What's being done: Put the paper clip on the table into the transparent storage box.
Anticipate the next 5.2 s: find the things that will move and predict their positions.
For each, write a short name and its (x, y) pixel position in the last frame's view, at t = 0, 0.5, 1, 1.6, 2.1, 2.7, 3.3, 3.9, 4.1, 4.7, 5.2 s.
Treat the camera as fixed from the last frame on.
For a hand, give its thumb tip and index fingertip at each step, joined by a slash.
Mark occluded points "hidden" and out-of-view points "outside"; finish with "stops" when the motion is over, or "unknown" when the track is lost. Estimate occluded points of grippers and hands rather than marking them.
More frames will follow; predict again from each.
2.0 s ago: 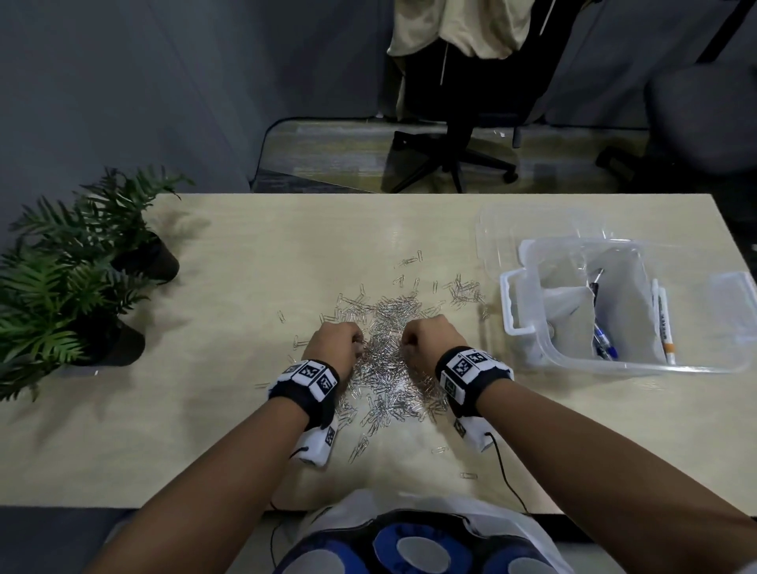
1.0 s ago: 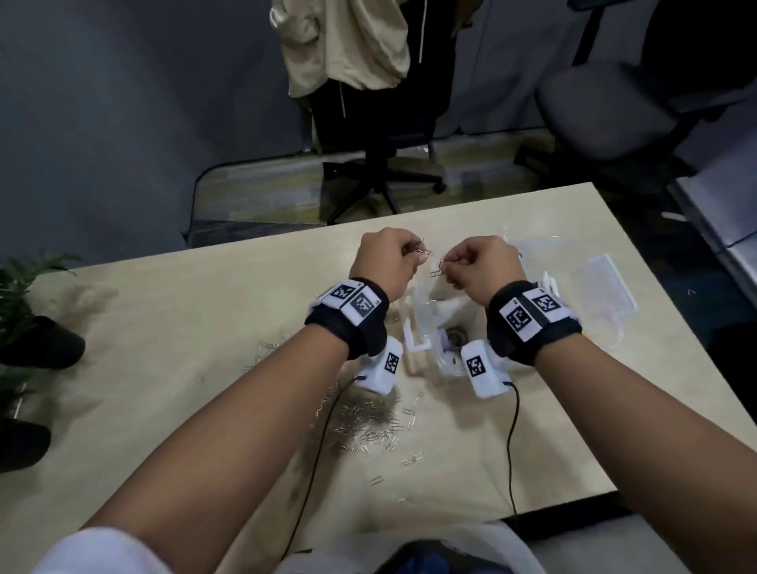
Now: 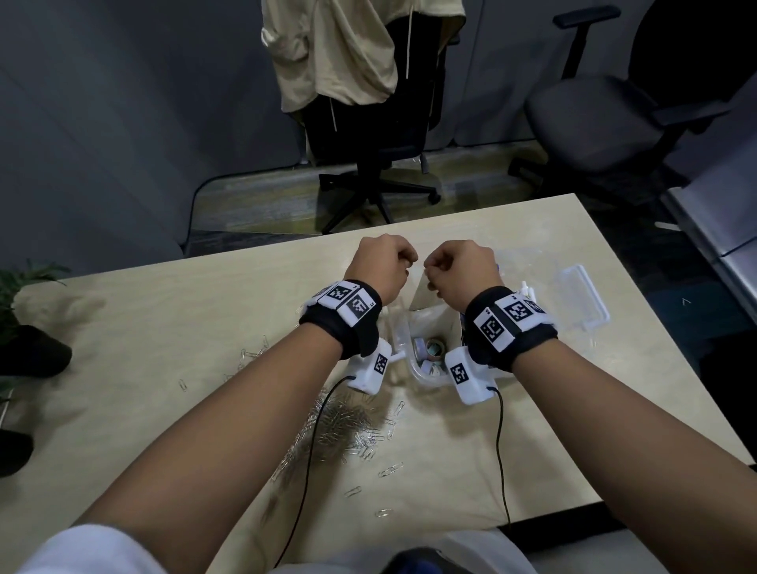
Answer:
pile of silver paper clips: (341, 421) (341, 421) (300, 410) (311, 414) (304, 413) (297, 404) (303, 393) (303, 388) (303, 387) (326, 415) (326, 415)
bunch of silver paper clips: hidden hidden hidden hidden hidden hidden hidden hidden (287, 408) (291, 392) (291, 353)
left hand: (396, 260)/(416, 263) (247, 347)/(250, 336) (241, 386)/(211, 361) (273, 362)/(256, 333) (242, 383)/(236, 363) (213, 415)/(230, 393) (263, 444)/(232, 410) (274, 427)/(268, 402) (266, 419)/(263, 410) (257, 398)/(268, 392) (269, 358)/(277, 353)
right hand: (434, 267)/(428, 271) (303, 326)/(301, 328) (318, 346)/(352, 309) (314, 345)/(343, 312) (290, 328)/(314, 292) (303, 369)/(312, 333) (313, 425)/(340, 370) (315, 420)/(313, 406) (318, 407)/(313, 410) (319, 385)/(311, 384) (309, 352)/(304, 350)

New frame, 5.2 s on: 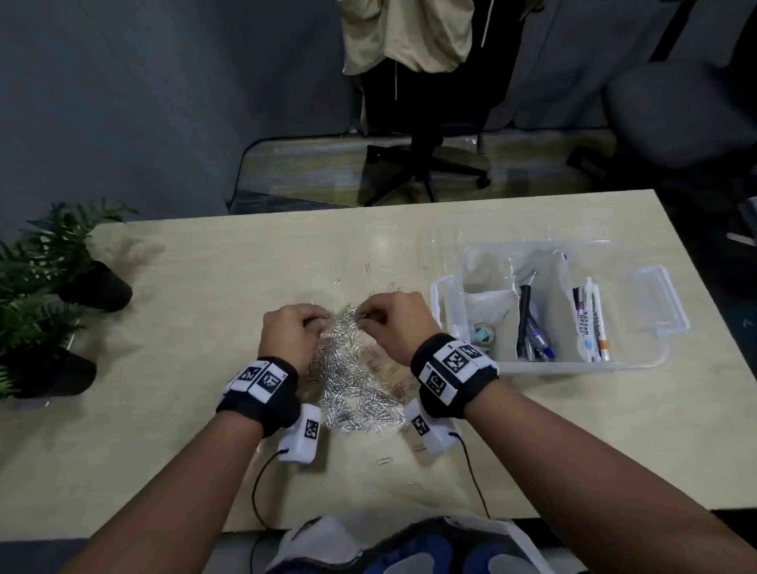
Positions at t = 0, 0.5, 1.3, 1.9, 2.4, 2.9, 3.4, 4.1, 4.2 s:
pile of silver paper clips: (351, 379) (351, 379) (351, 379) (348, 366) (350, 363) (340, 361) (377, 394) stops
bunch of silver paper clips: (343, 320) (488, 249) hidden hidden hidden hidden hidden hidden hidden
bunch of silver paper clips: hidden hidden hidden hidden hidden (354, 373) (357, 363) (419, 266) (455, 254)
left hand: (320, 322)/(328, 318) (471, 248)/(482, 246) (413, 266)/(423, 266) (337, 424)/(324, 344) (331, 386)/(339, 368) (341, 393)/(345, 363) (333, 364)/(341, 366) (402, 262)/(408, 261) (436, 250)/(442, 249)
right hand: (362, 320)/(356, 318) (502, 259)/(497, 255) (463, 285)/(456, 287) (399, 418)/(418, 377) (382, 399)/(379, 377) (373, 387)/(368, 383) (384, 361)/(376, 366) (437, 272)/(436, 265) (473, 261)/(473, 254)

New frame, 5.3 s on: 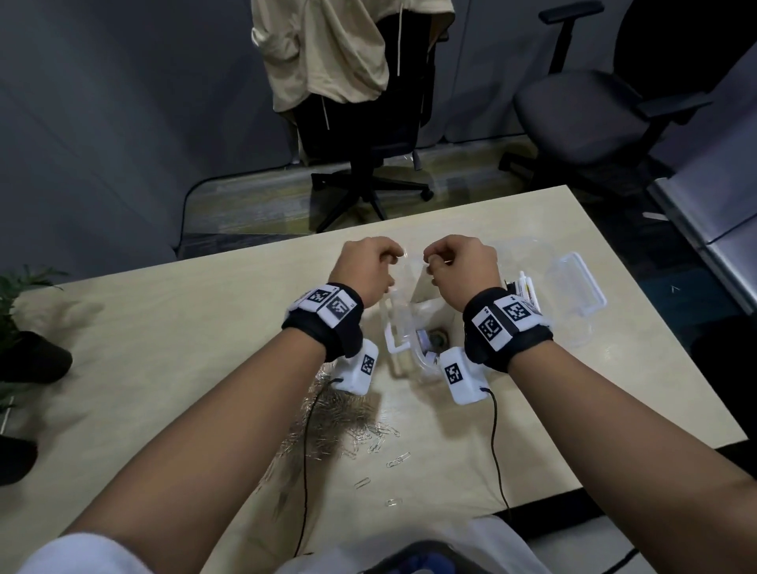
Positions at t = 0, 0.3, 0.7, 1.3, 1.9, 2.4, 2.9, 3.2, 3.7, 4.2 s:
pile of silver paper clips: (341, 420) (341, 420) (301, 394) (310, 398) (318, 398) (338, 415) stops
bunch of silver paper clips: hidden hidden hidden hidden (315, 389) (311, 384) (309, 341) (383, 272) (428, 263) hidden
left hand: (381, 258)/(402, 254) (314, 364)/(317, 335) (304, 435)/(306, 362) (285, 390)/(300, 387) (297, 404)/(304, 388) (285, 393)/(293, 392) (295, 326)/(298, 316) (369, 265)/(372, 256) (420, 266)/(425, 259) (402, 260)/(413, 260)
right hand: (436, 256)/(423, 258) (337, 311)/(329, 308) (317, 414)/(321, 364) (345, 390)/(336, 394) (342, 401)/(328, 395) (341, 388)/(331, 394) (326, 344)/(324, 340) (400, 275)/(399, 273) (437, 263)/(430, 262) (440, 262)/(428, 266)

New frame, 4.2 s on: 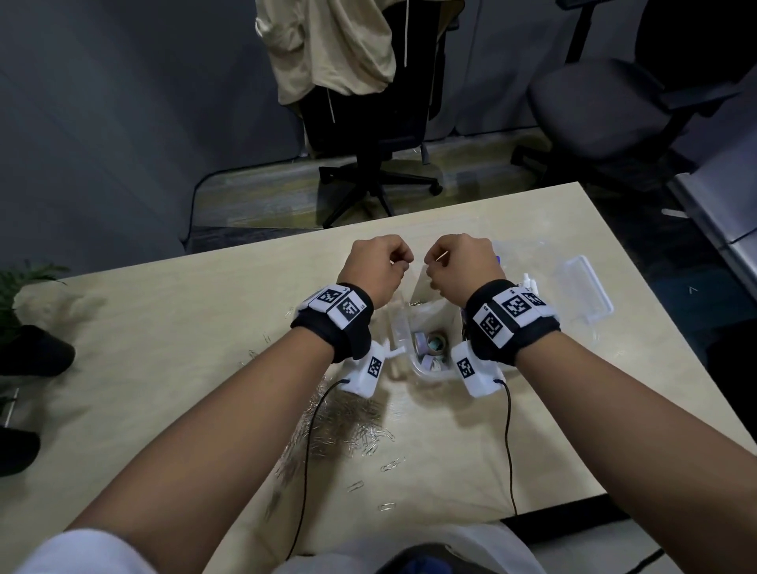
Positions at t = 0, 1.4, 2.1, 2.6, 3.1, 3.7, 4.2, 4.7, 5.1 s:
pile of silver paper clips: (343, 426) (323, 411) (329, 413) (329, 410) (326, 407) (320, 407) (323, 411) (335, 413) (335, 413)
bunch of silver paper clips: hidden hidden hidden hidden hidden hidden (308, 390) (304, 375) (315, 325)
left hand: (399, 262)/(410, 262) (289, 389)/(277, 350) (315, 359)/(304, 327) (309, 393)/(307, 354) (292, 399)/(293, 385) (299, 420)/(287, 386) (282, 399)/(289, 395) (276, 388)/(283, 382) (293, 312)/(297, 305)
right hand: (438, 264)/(425, 268) (293, 351)/(308, 309) (324, 330)/(331, 303) (324, 371)/(326, 349) (344, 384)/(336, 383) (327, 418)/(325, 379) (329, 384)/(329, 386) (332, 372)/(325, 361) (334, 337)/(329, 330)

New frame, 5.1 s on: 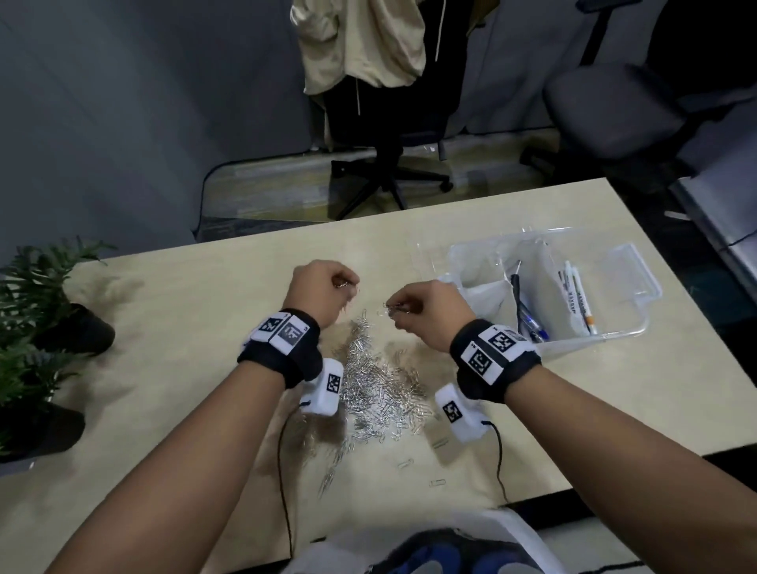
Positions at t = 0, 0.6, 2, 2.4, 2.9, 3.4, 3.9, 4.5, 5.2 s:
pile of silver paper clips: (376, 393) (376, 393) (360, 387) (359, 394) (372, 400) stops
bunch of silver paper clips: (376, 304) (487, 253) hidden hidden hidden hidden hidden hidden hidden
bunch of silver paper clips: hidden hidden hidden (356, 374) (354, 359) (350, 356) (405, 263) (478, 248) hidden
left hand: (353, 292)/(358, 285) (472, 249)/(483, 250) (348, 417)/(346, 360) (346, 385)/(340, 375) (329, 368)/(338, 356) (325, 364)/(333, 356) (386, 265)/(396, 259) (460, 250)/(477, 241) (347, 356)/(350, 346)
right hand: (396, 315)/(390, 309) (498, 253)/(489, 254) (379, 414)/(381, 369) (384, 389)/(370, 381) (377, 361)/(368, 362) (379, 352)/(366, 356) (423, 261)/(415, 253) (490, 244)/(485, 242) (376, 344)/(374, 343)

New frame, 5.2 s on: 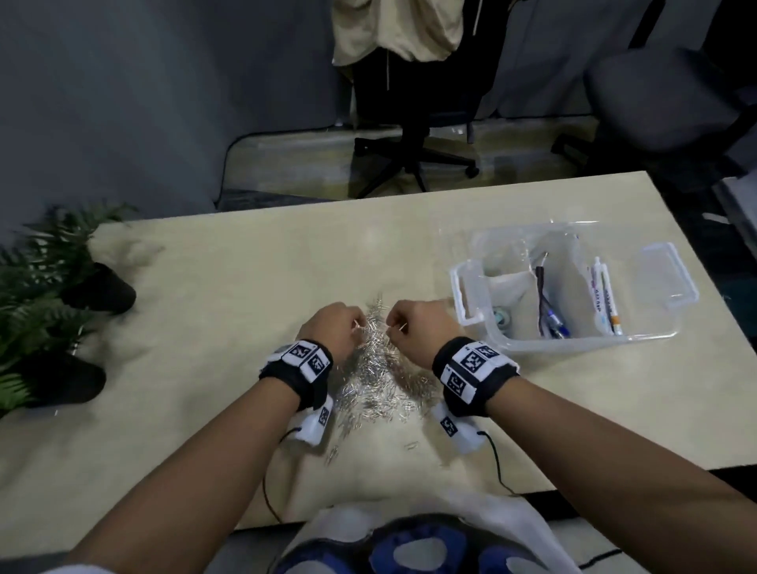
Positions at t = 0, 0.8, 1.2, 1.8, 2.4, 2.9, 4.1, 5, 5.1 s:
pile of silver paper clips: (376, 379) (367, 375) (368, 379) (393, 387) (393, 387) (393, 387) (381, 379) (365, 384) (368, 382)
bunch of silver paper clips: hidden (364, 361) (366, 355) (384, 306) (506, 220) hidden hidden hidden hidden
left hand: (360, 335)/(364, 326) (352, 374)/(353, 355) (344, 362)/(352, 362) (364, 297)/(369, 296) (486, 222)/(492, 222) (495, 224)/(503, 224) (381, 328)/(375, 293) (354, 361)/(337, 328) (365, 372)/(349, 337)
right hand: (392, 326)/(390, 325) (382, 381)/(377, 364) (388, 363)/(379, 366) (403, 307)/(404, 301) (521, 219)/(523, 214) (517, 225)/(516, 228) (402, 326)/(423, 294) (370, 348)/(371, 314) (371, 358)/(365, 326)

